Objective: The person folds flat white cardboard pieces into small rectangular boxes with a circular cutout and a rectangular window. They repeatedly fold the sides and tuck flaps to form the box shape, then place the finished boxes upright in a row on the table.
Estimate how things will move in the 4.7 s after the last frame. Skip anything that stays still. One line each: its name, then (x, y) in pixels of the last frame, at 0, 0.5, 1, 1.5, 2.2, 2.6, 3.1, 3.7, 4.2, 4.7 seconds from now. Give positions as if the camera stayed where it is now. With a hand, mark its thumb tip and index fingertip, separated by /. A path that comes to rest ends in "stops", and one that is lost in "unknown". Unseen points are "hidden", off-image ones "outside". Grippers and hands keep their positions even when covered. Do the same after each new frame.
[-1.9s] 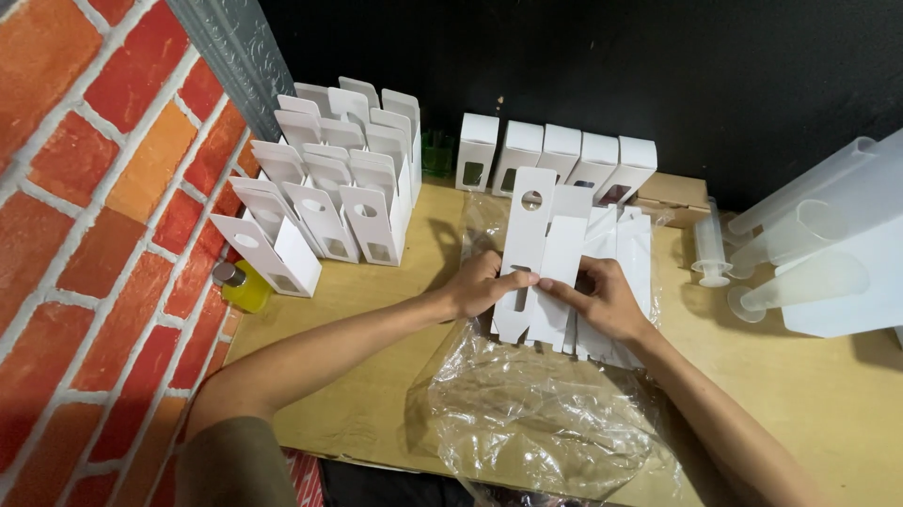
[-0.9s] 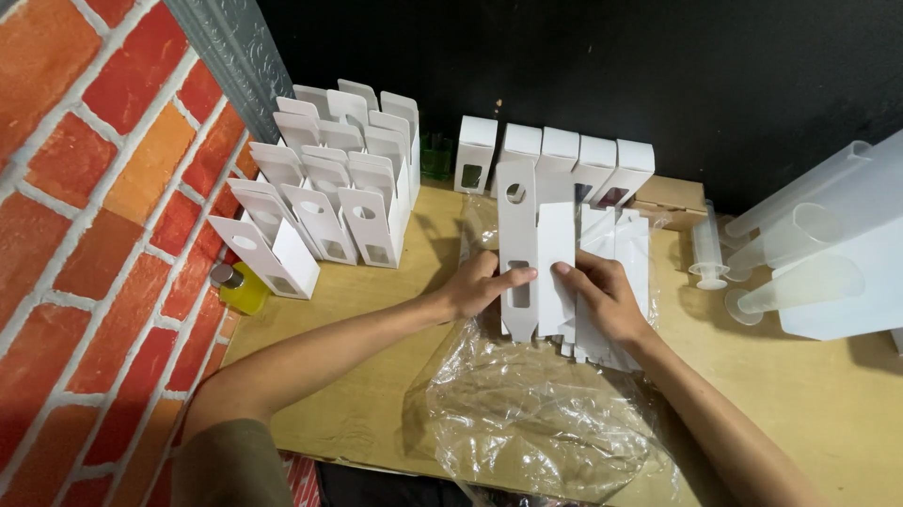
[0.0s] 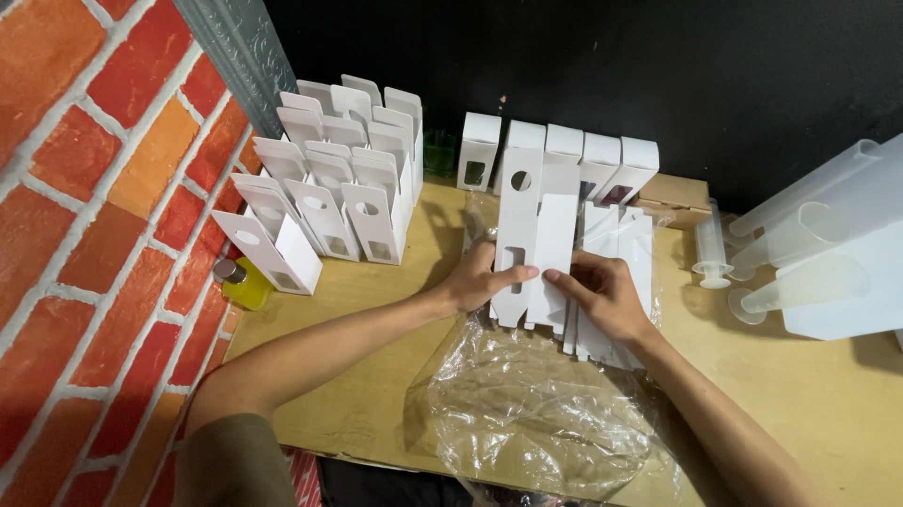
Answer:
white cardboard box with round cutout and window: (533, 242) (534, 251) (536, 253) (537, 252) (533, 255) (527, 252) (527, 242) (560, 220) (555, 224) (554, 226)
left hand: (547, 266)/(522, 283) (540, 270)/(518, 292) (536, 274)/(511, 293) (539, 275)/(522, 297) (547, 261)/(535, 288) (526, 263)/(538, 283) (536, 252)/(538, 211) (530, 282)/(536, 222) (534, 299)/(544, 224) (532, 302)/(543, 218)
right hand: (539, 268)/(541, 281) (537, 268)/(542, 285) (543, 276)/(553, 296) (542, 270)/(552, 294) (549, 271)/(540, 281) (548, 275)/(543, 268) (528, 309)/(550, 220) (576, 266)/(594, 205) (575, 310)/(577, 214) (550, 318)/(577, 212)

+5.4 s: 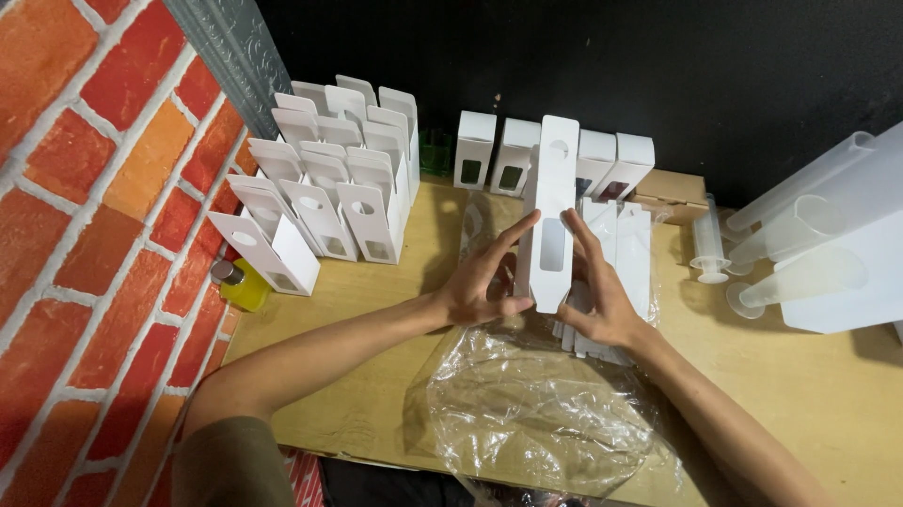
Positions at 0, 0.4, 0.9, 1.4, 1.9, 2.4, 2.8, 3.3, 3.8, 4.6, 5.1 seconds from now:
left hand: (530, 304)/(538, 207) (532, 302)/(534, 213) (535, 292)/(532, 209) (531, 287)/(527, 205) (530, 292)/(531, 207) (519, 296)/(530, 218) (531, 297)/(528, 218) (533, 293)/(532, 218) (534, 285)/(533, 216) (532, 289)/(530, 220) (533, 292)/(529, 223)
right hand: (557, 307)/(571, 210) (558, 303)/(572, 209) (555, 304)/(569, 212) (558, 297)/(569, 211) (560, 290)/(562, 211) (559, 288)/(558, 220) (552, 295)/(556, 222) stops

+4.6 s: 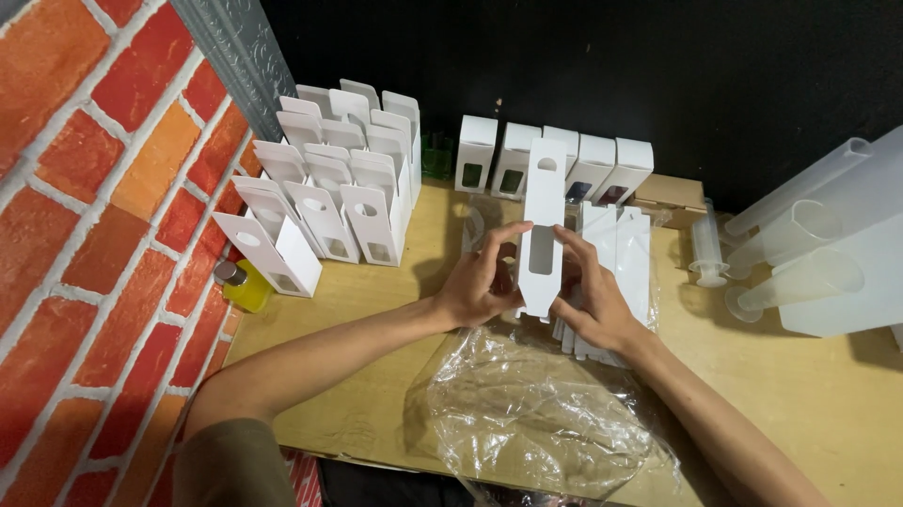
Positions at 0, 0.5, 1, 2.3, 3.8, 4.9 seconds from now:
left hand: (533, 290)/(531, 222) (534, 294)/(530, 225) (527, 301)/(535, 227) (522, 301)/(529, 229) (516, 306)/(529, 227) (533, 315)/(535, 232)
right hand: (550, 294)/(555, 225) (550, 297)/(557, 226) (545, 302)/(556, 227) (558, 312)/(559, 235) (534, 321)/(560, 230) (551, 321)/(560, 230)

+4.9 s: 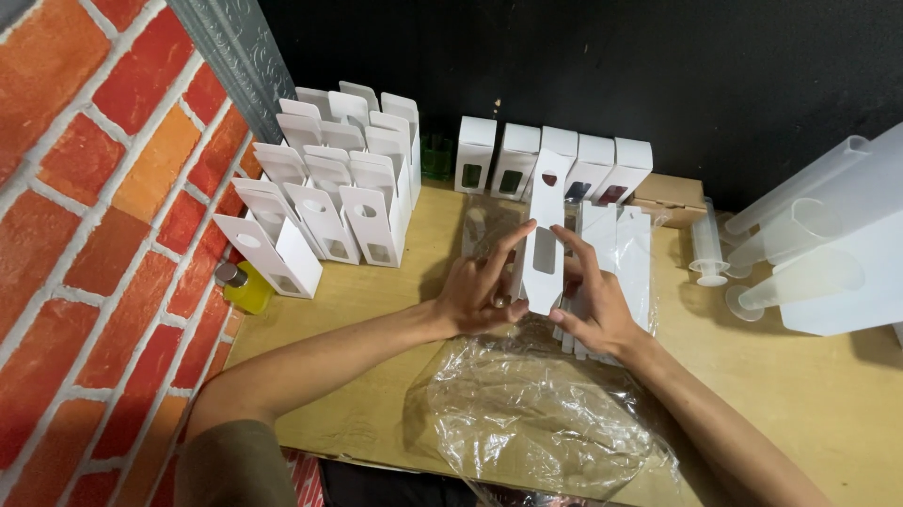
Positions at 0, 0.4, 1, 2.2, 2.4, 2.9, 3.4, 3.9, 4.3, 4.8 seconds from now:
left hand: (532, 315)/(533, 231) (526, 302)/(532, 230) (521, 287)/(527, 226) (526, 304)/(542, 236) (529, 302)/(543, 239) (523, 287)/(537, 241) (523, 301)/(540, 239) (520, 299)/(539, 239) stops
right hand: (550, 321)/(558, 230) (545, 317)/(557, 228) (535, 305)/(550, 231) (531, 310)/(556, 249) (532, 301)/(557, 247) (537, 302)/(555, 249) (531, 309)/(558, 252) (535, 304)/(554, 258) (535, 308)/(553, 262) (553, 296)/(559, 248)

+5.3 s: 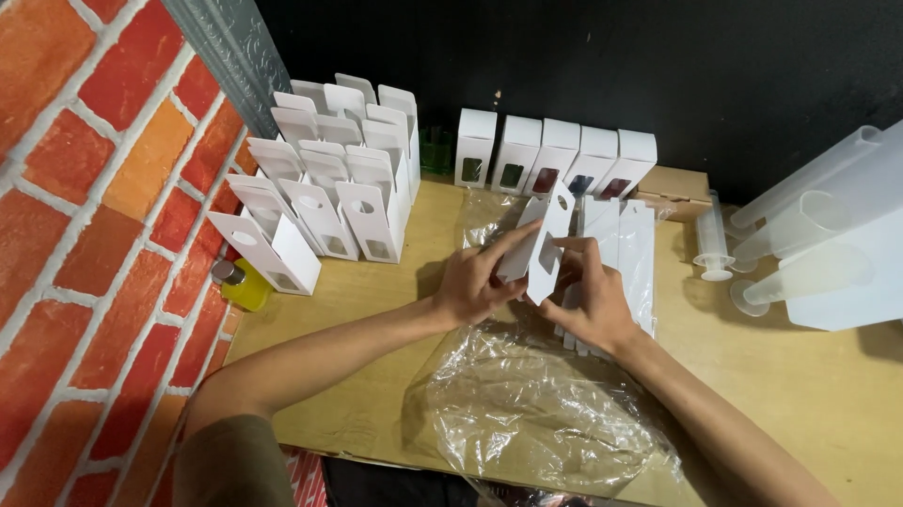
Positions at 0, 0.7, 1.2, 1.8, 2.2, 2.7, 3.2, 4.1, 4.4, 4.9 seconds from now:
white cardboard box with round cutout and window: (540, 246) (543, 246) (541, 243) (537, 241) (538, 239) (542, 236) (545, 238) (546, 234) (547, 232) (550, 219)
left hand: (528, 289)/(537, 232) (535, 293)/(542, 233) (518, 294)/(536, 228) (510, 286)/(533, 222) (512, 277)/(535, 219) (514, 269)/(534, 214) (525, 276)/(543, 221) (539, 303)/(561, 248) (533, 308)/(548, 246) (538, 287)/(529, 233)
right hand: (535, 305)/(558, 248) (535, 301)/(558, 257) (539, 300)/(557, 245) (534, 298)/(549, 244) (532, 297)/(546, 243) (539, 283)/(550, 240) (546, 284)/(551, 237) (552, 316)/(563, 256) (538, 300)/(552, 268) (529, 295)/(572, 227)

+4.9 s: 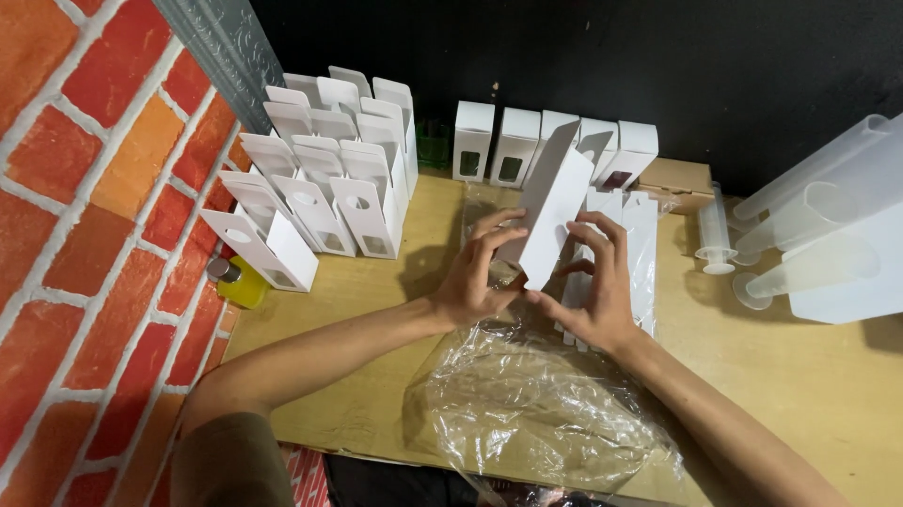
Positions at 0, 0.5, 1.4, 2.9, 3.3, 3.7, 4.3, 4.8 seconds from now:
left hand: (536, 283)/(526, 229) (528, 289)/(534, 251) (527, 280)/(544, 262) (524, 277)/(547, 263) (526, 278)/(548, 265) (523, 272)/(544, 258) (526, 272)/(540, 254) (516, 259)/(538, 242)
right hand: (527, 292)/(570, 222) (531, 295)/(576, 213) (535, 299)/(575, 235) (552, 280)/(551, 248) (553, 281)/(554, 250) (559, 279)/(549, 243) (549, 277)/(551, 251) (538, 282)/(544, 242)

